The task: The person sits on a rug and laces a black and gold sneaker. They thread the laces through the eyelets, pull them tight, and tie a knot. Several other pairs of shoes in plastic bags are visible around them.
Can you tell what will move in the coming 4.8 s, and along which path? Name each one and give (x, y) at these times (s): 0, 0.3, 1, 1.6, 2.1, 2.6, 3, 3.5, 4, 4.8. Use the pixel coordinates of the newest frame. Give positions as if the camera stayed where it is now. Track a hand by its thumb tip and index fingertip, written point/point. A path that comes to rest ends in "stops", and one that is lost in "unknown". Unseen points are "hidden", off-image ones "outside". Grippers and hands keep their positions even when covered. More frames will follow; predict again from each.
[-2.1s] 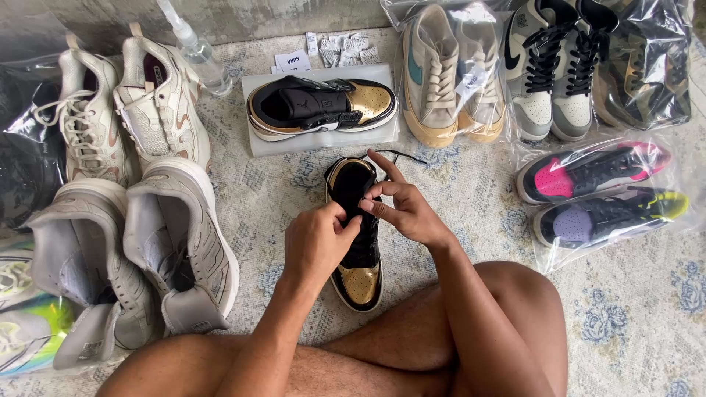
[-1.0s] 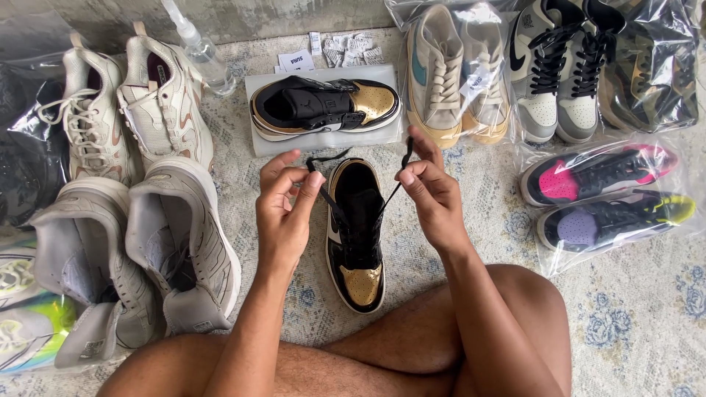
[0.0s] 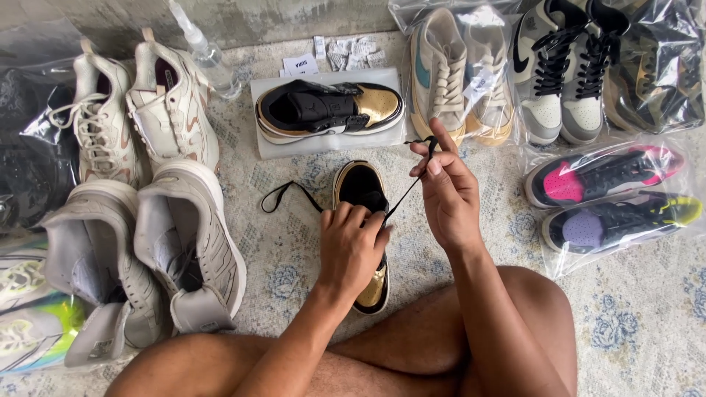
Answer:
black shoelace: (392, 212) (386, 209) (341, 214) (331, 208) (332, 211) (332, 212) (335, 218) (359, 228) (377, 239) (366, 247)
left hand: (389, 227)/(383, 217) (389, 219)/(387, 220) (285, 176)/(291, 172) (243, 164)/(251, 162) (243, 162)/(248, 163) (240, 161)/(245, 163) (235, 161)/(241, 161) (320, 190)/(323, 187) (370, 234)/(373, 226) (347, 239)/(336, 226)
right hand: (432, 162)/(422, 173) (401, 170)/(381, 156) (368, 231)/(370, 233) (377, 229)/(378, 233) (379, 231)/(379, 236) (386, 235)/(387, 239) (403, 251)/(402, 254) (416, 249)/(398, 246) (398, 256)/(392, 239) (397, 242)/(401, 238)

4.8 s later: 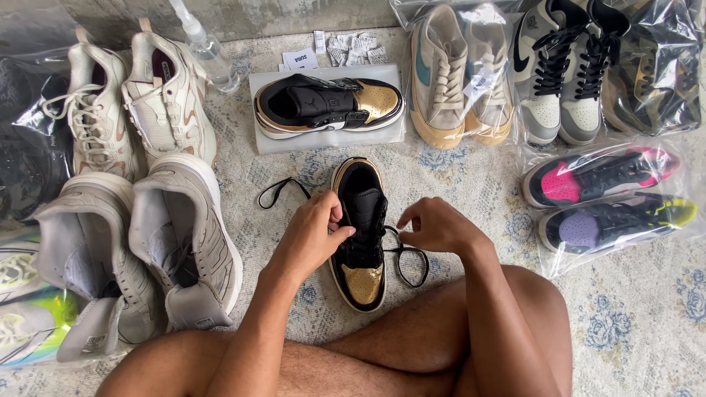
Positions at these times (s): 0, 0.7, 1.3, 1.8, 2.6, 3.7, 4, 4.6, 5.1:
black shoelace: (375, 240) (375, 240) (375, 240) (375, 240) (375, 240) (348, 238) (346, 237) (370, 250) (369, 249)
left hand: (348, 234)/(336, 221) (350, 233)/(336, 212) (352, 211)/(347, 196) (354, 204)/(343, 210) (342, 201)/(319, 196) (347, 229)/(338, 237) (334, 216)/(344, 199) (359, 241)/(365, 236) (329, 258)/(330, 254)
right hand: (398, 238)/(402, 234) (352, 201)/(358, 193) (364, 205)/(362, 203) (366, 200)/(361, 194) (359, 199)/(356, 193) (345, 230)/(352, 225) (351, 227)/(349, 227) (371, 225)/(368, 222) (382, 216)/(381, 211)

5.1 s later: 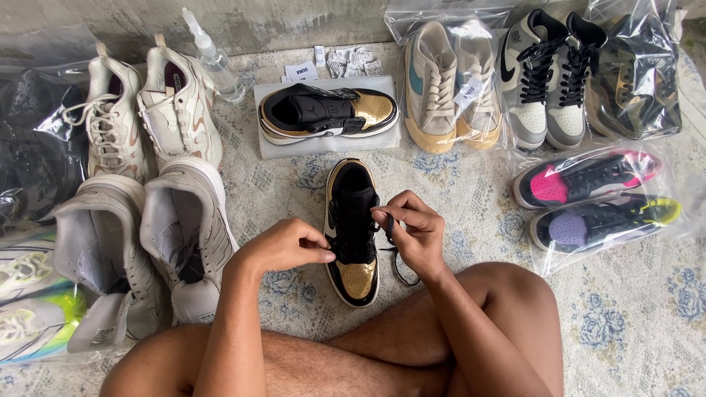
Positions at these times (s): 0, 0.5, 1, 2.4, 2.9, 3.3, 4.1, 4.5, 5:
black shoelace: (360, 236) (365, 232) (360, 235) (357, 236) (360, 233) (360, 228) (377, 229) stops
left hand: (327, 259)/(328, 257) (364, 241)/(368, 230) (336, 251)/(327, 268) (326, 222)/(325, 206) (353, 224)/(356, 235) (360, 224)/(356, 237) (359, 226)/(367, 220) (370, 235)/(368, 217) (364, 226)/(370, 216)
right hand: (375, 216)/(375, 211) (362, 224)/(360, 219) (374, 213)/(371, 208) (377, 209)/(383, 202) (367, 230)/(376, 186) (366, 221)/(363, 218) (392, 216)/(395, 209) stops

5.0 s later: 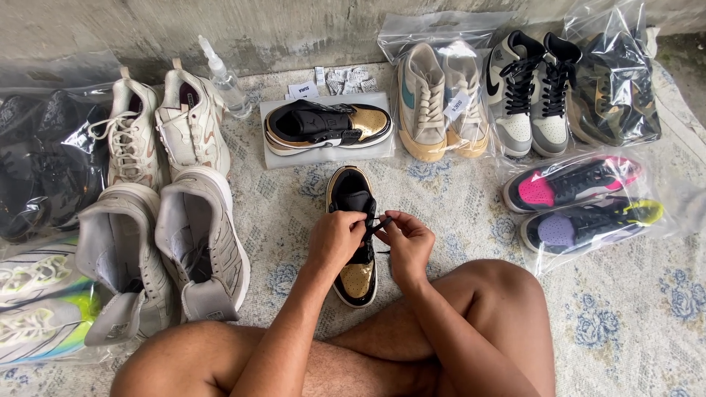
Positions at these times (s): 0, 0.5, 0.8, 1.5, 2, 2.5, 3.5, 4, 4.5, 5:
black shoelace: (373, 228) (373, 229) (372, 229) (365, 229) (352, 226) (376, 220) (363, 242) stops
left hand: (360, 225)/(365, 217) (360, 225)/(365, 214) (361, 224)/(367, 216) (355, 226)/(352, 227) (320, 229)/(321, 230) (322, 229)/(324, 227) (351, 227)/(341, 226) (354, 210)/(348, 196) (350, 211)/(347, 197) (356, 215)/(357, 203)
right hand: (384, 215)/(388, 212) (380, 218)/(385, 214) (372, 222)/(378, 217) (364, 224)/(372, 221) (366, 224)/(372, 220) (436, 212)/(435, 235) (365, 212)/(379, 196) (380, 213)/(369, 197) (363, 214)/(373, 198) (367, 221)/(365, 199)

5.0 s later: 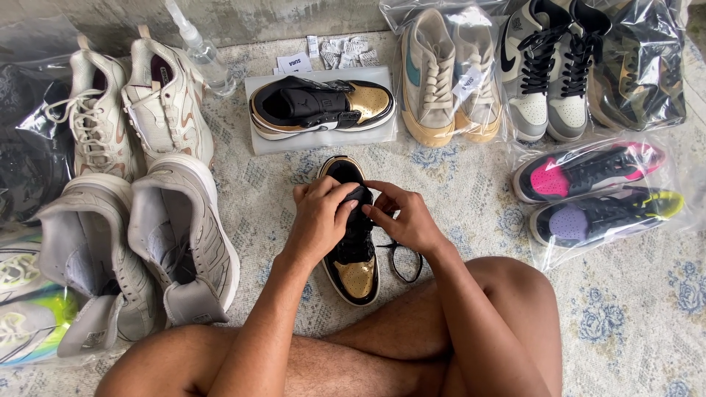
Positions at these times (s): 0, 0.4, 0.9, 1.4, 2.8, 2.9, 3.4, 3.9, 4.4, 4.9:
black and gold sneaker: (350, 229) (348, 230) (349, 230) (346, 231) (349, 233) (348, 234) (330, 233) (341, 221) (344, 221) (349, 239)
left hand: (356, 203)/(357, 189) (347, 198)/(352, 189) (350, 196)/(348, 180) (332, 230)/(326, 232) (361, 205)/(318, 156) (366, 209)/(322, 156) (345, 215)/(328, 153) (340, 214)/(330, 145) (341, 212)/(330, 146) (330, 218)/(322, 154)
right hand: (368, 211)/(366, 185) (365, 211)/(364, 184) (363, 212)/(363, 188) (361, 213)/(359, 189) (374, 210)/(369, 178) (377, 212)/(367, 176) (376, 218)/(360, 186) (377, 215)/(367, 181) (376, 211)/(369, 182) (381, 183)/(377, 159)

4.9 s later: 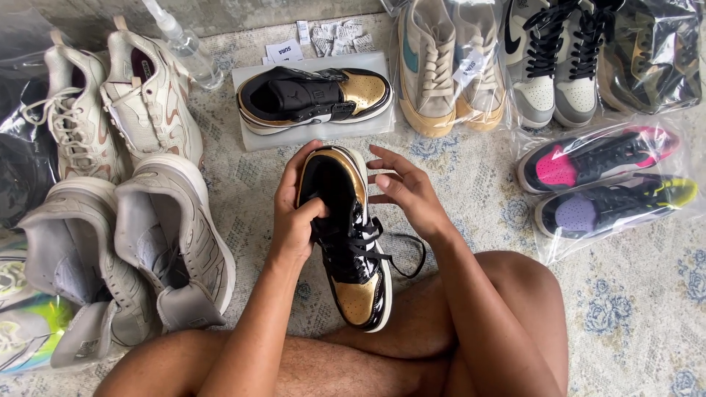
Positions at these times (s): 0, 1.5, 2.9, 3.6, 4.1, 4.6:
black and gold sneaker: (345, 235) (345, 196) (350, 185) (351, 184) (356, 183) (355, 215)
left hand: (325, 214)/(314, 146) (346, 207)/(342, 151) (349, 208)/(343, 215) (342, 192)/(342, 191) (322, 167)/(328, 127) (334, 179)/(342, 133)
right hand: (378, 175)/(374, 149) (361, 218)/(377, 151) (365, 192)/(380, 138) (367, 186)/(379, 133) (372, 186)/(392, 129) (403, 161)/(385, 133)

